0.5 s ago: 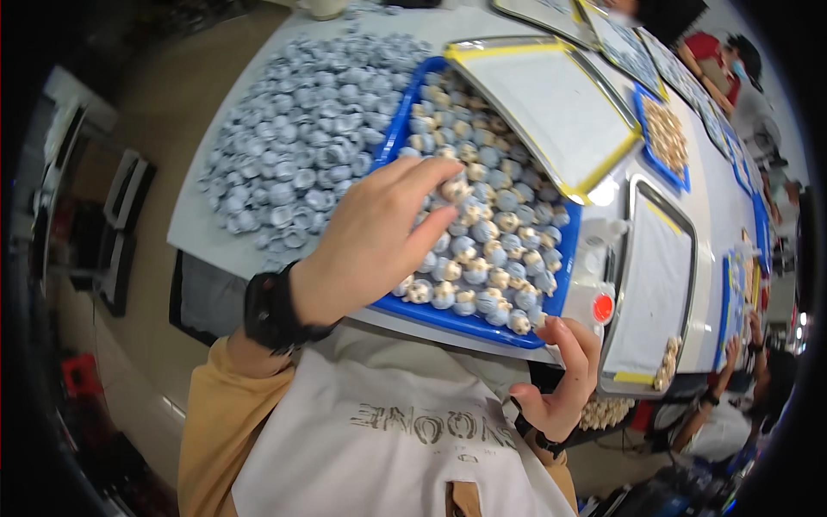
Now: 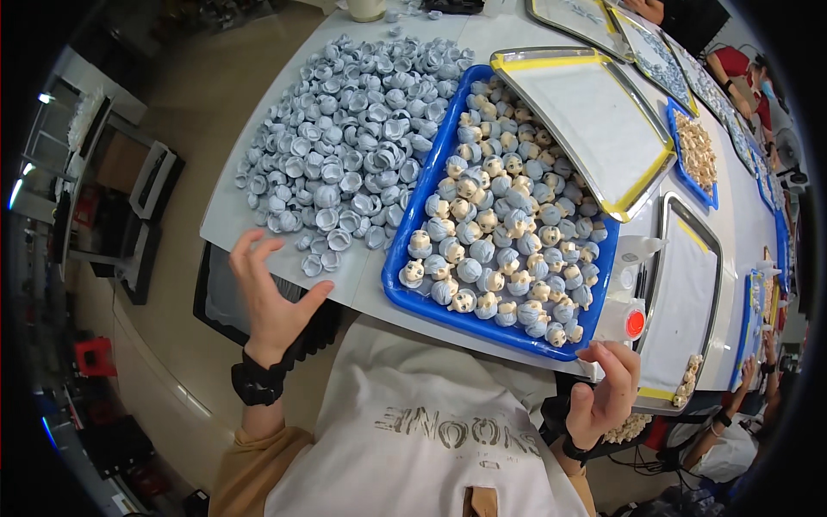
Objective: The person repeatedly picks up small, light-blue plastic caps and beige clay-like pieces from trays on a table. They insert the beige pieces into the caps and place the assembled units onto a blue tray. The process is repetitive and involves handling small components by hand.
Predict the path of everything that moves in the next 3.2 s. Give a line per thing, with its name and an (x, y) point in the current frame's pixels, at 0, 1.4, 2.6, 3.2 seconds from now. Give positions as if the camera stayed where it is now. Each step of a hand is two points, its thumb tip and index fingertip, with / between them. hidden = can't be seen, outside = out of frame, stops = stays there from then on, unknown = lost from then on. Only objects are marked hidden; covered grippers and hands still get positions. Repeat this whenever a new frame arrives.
small bunch of light-blue plastic caps: (318, 257) (300, 261) (290, 250) hidden
left hand: (325, 281)/(277, 233) (315, 263)/(291, 239) (295, 253)/(284, 230) (288, 229)/(287, 224)
right hand: (572, 387)/(598, 346) (564, 374)/(579, 347) (567, 369)/(578, 345) (598, 375)/(604, 354)

